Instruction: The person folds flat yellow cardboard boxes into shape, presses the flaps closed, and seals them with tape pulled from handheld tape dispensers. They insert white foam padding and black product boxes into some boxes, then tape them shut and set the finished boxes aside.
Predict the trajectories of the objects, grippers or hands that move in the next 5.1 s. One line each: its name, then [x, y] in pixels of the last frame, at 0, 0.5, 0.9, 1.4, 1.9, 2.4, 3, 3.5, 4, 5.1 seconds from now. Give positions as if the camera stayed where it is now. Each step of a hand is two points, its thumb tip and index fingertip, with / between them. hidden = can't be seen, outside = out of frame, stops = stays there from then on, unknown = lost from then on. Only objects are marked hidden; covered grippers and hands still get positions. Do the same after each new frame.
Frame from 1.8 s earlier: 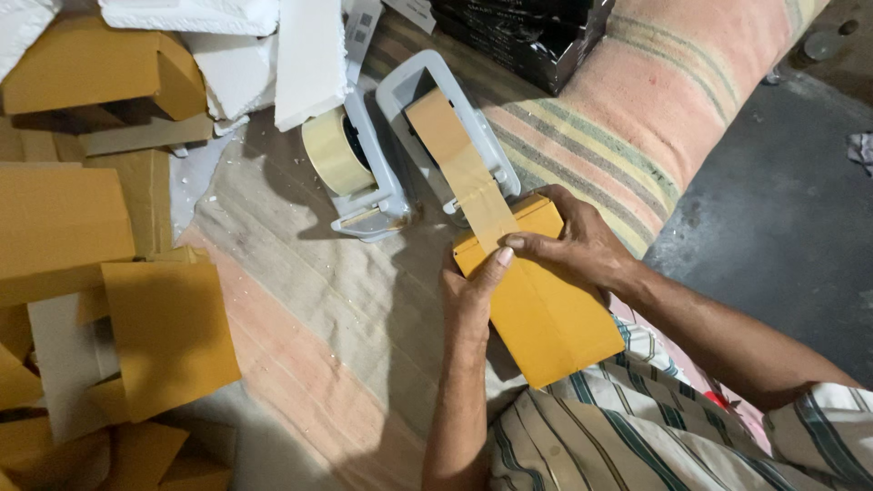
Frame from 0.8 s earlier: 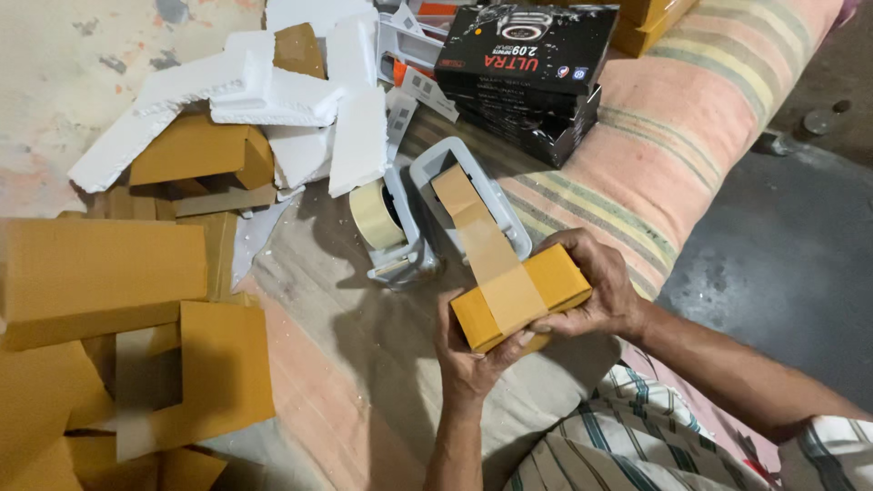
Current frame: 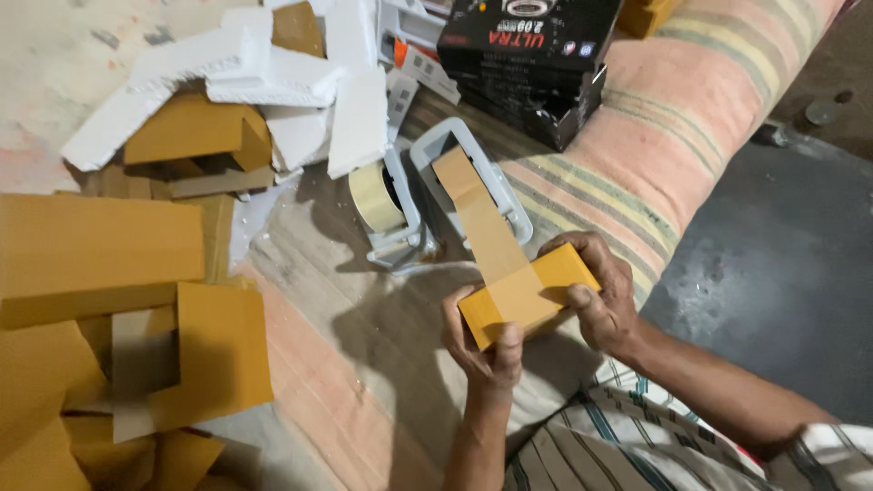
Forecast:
small yellow cardboard box: [528, 297] [520, 298] [522, 295] [541, 313] [570, 351] [527, 338] [580, 369] [593, 368] [582, 353] [566, 343]
strip of brown packing tape: [501, 261] [496, 253] [497, 258] [508, 270] [536, 320] [518, 313] [537, 334] [547, 325] stops
left hand: [511, 323]/[481, 287] [485, 283]/[488, 289] [526, 324]/[502, 293] [534, 335]/[510, 295] [575, 399]/[544, 384] [459, 387]/[467, 341] [514, 318]/[526, 296] [509, 317]/[520, 300] [489, 299]/[498, 283] [482, 304]/[490, 280]
right hand: [565, 289]/[553, 248] [549, 258]/[543, 268] [546, 322]/[535, 263] [579, 330]/[544, 274] [625, 328]/[593, 314] [560, 303]/[571, 261] [577, 304]/[578, 274] [571, 287]/[568, 272] [558, 261]/[548, 260] [565, 262]/[544, 258]

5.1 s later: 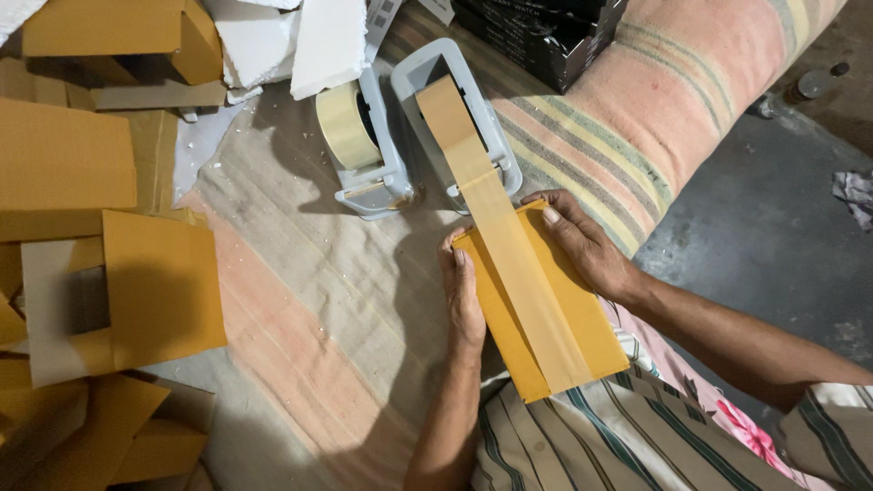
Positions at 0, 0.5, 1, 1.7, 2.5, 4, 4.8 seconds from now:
small yellow cardboard box: [540, 300] [538, 297] [536, 296] [536, 295] [520, 283] stops
strip of brown packing tape: [522, 280] [519, 277] [519, 277] [519, 274] [503, 250] [517, 260] [503, 235]
right hand: [550, 214]/[527, 209] [550, 214]/[526, 207] [549, 215]/[525, 206] [548, 217]/[530, 212] [502, 347]/[519, 255] [556, 319]/[571, 245] [489, 350]/[502, 253]

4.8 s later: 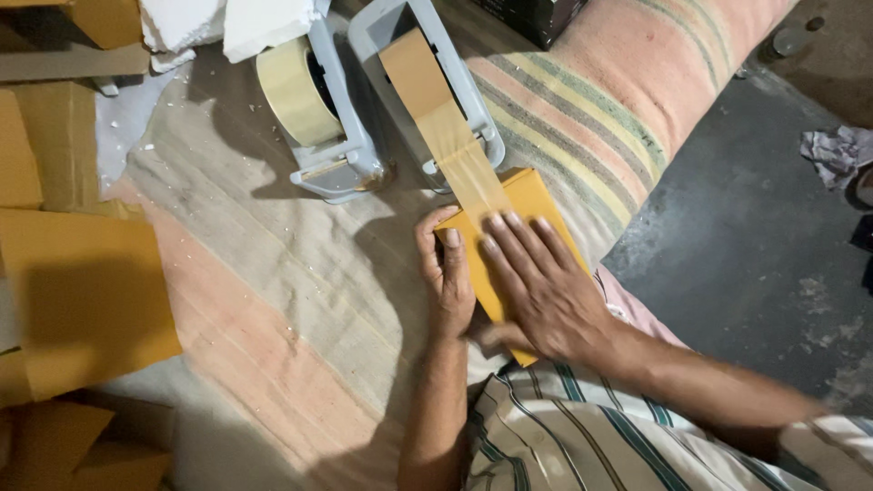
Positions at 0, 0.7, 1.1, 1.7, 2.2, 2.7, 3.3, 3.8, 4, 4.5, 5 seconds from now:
small yellow cardboard box: [516, 265] [527, 268] [523, 268] [518, 255] [496, 219] [503, 231] [489, 201] [490, 215] [484, 224] [494, 215] [529, 278]
strip of brown packing tape: [491, 213] [513, 254] [513, 250] [505, 236] [474, 191] [471, 170] [466, 168] [466, 173] [460, 185] [480, 190] [499, 249]
left hand: [451, 233]/[452, 212] [451, 232]/[453, 212] [452, 232]/[454, 210] [446, 224]/[447, 205] [427, 215]/[419, 189] [470, 198]/[439, 208] [431, 229]/[390, 221] [434, 210]/[398, 210] [433, 216]/[397, 217] [427, 248]/[436, 220] [426, 301]/[455, 284]
right hand: [481, 344]/[490, 233] [549, 247]/[556, 178] [511, 224]/[509, 180] [509, 208]/[512, 167] [481, 208]/[516, 137] [506, 172]/[537, 151] [501, 200]/[542, 128] [500, 187]/[548, 143] [501, 188]/[538, 156] [614, 121]/[543, 155] [608, 217]/[577, 253]

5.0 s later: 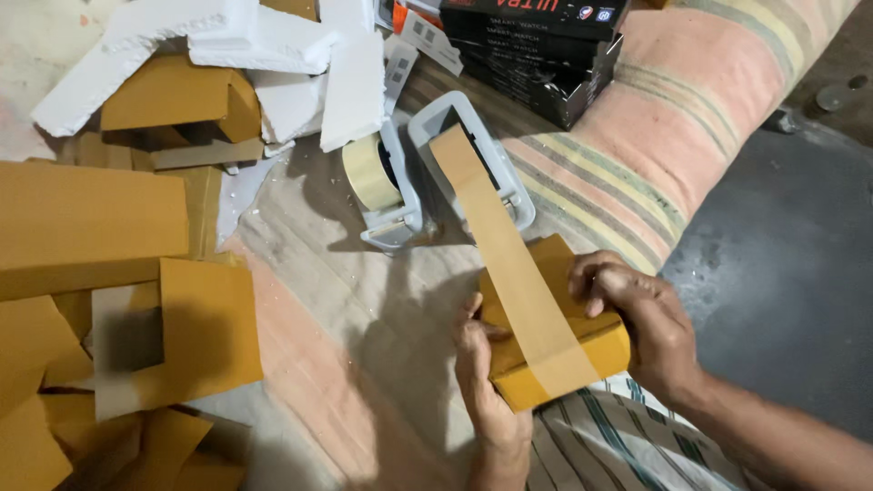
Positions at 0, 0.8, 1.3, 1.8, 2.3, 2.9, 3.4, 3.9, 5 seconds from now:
small yellow cardboard box: [551, 325] [564, 336] [563, 324] [565, 322] [566, 323] [570, 331] [574, 331] [575, 333] [537, 301]
strip of brown packing tape: [527, 300] [545, 315] [548, 309] [547, 309] [550, 310] [551, 317] [558, 317] [558, 321] [527, 274]
left hand: [467, 341]/[491, 328] [494, 285]/[484, 264] [481, 275]/[485, 258] [480, 278]/[489, 253] [475, 281]/[488, 255] [466, 278]/[485, 256] [471, 279]/[488, 257] [474, 282]/[489, 258] [505, 291]/[485, 252]
right hand: [613, 276]/[592, 305] [565, 268]/[559, 232] [572, 261]/[563, 223] [574, 257]/[564, 220] [574, 258]/[564, 221] [575, 252]/[561, 214] [582, 253]/[566, 216] [584, 256]/[568, 216] [522, 379]/[536, 293]

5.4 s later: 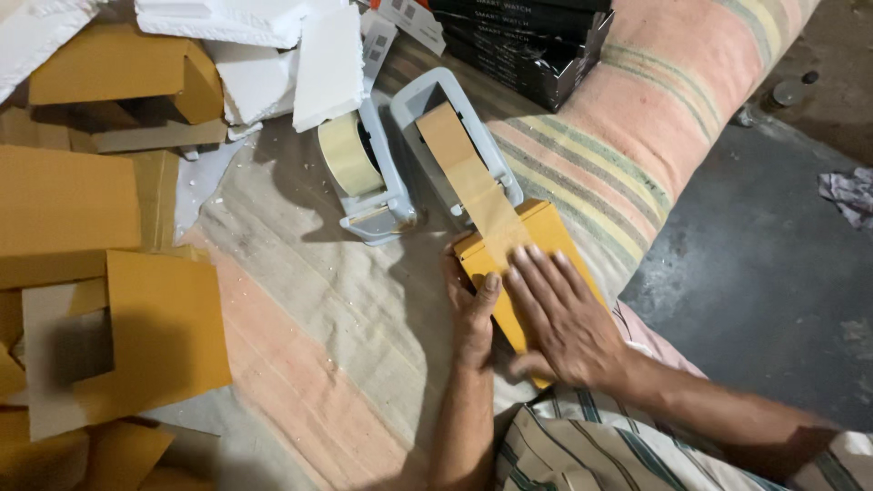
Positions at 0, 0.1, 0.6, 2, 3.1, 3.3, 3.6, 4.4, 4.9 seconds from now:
small yellow cardboard box: [529, 286] [533, 286] [530, 285] [544, 297] [545, 299] [544, 301] [551, 305] [570, 318] [574, 334]
strip of brown packing tape: [511, 250] [519, 263] [512, 249] [529, 276] [525, 276] [524, 279] [526, 281] [541, 294] [547, 311]
left hand: [495, 277]/[472, 235] [493, 277]/[470, 236] [493, 276]/[474, 237] [513, 273]/[477, 240] [497, 266]/[480, 254] [483, 258]/[479, 249] [467, 224]/[473, 253] [480, 202]/[489, 229] [495, 210]/[501, 237]
right hand: [510, 374]/[518, 270] [520, 397]/[525, 296] [516, 380]/[518, 278] [528, 275]/[532, 210] [516, 262]/[523, 225] [515, 260]/[523, 225] [517, 258]/[525, 224] [519, 262]/[533, 225] [521, 274]/[536, 239]

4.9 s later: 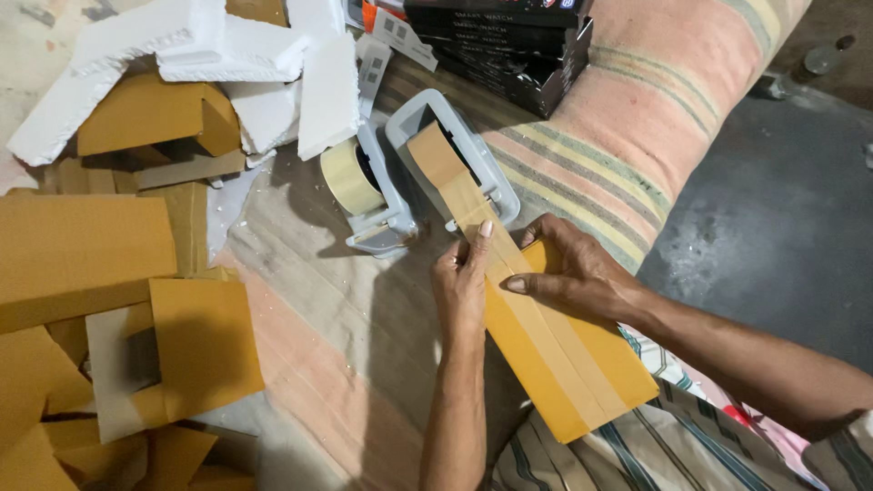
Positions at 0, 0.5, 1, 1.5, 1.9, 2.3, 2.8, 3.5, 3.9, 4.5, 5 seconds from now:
small yellow cardboard box: [565, 341] [564, 329] [560, 322] [560, 326] [556, 328] [520, 321] [537, 319] [551, 339] [558, 355] [574, 368] [548, 359]
strip of brown packing tape: [539, 319] [540, 312] [537, 305] [537, 312] [523, 317] [502, 333] [511, 325] [532, 342] [537, 353] [571, 392] [542, 378]
left hand: [483, 227]/[493, 250] [490, 225]/[496, 246] [493, 226]/[496, 259] [496, 229]/[491, 265] [496, 268]/[485, 271] [505, 318]/[483, 305] [507, 308]/[492, 298] [516, 314]/[521, 334] [518, 326]/[529, 334] [627, 410]/[541, 353] [607, 383]/[519, 353]
right hand: [511, 286]/[526, 250] [514, 284]/[529, 242] [517, 286]/[529, 244] [517, 285]/[529, 247] [528, 325]/[535, 267] [528, 358]/[530, 294] [539, 309]/[555, 273] [568, 316]/[580, 283] [541, 401]/[596, 298] [562, 404]/[597, 311] [545, 349]/[547, 301]

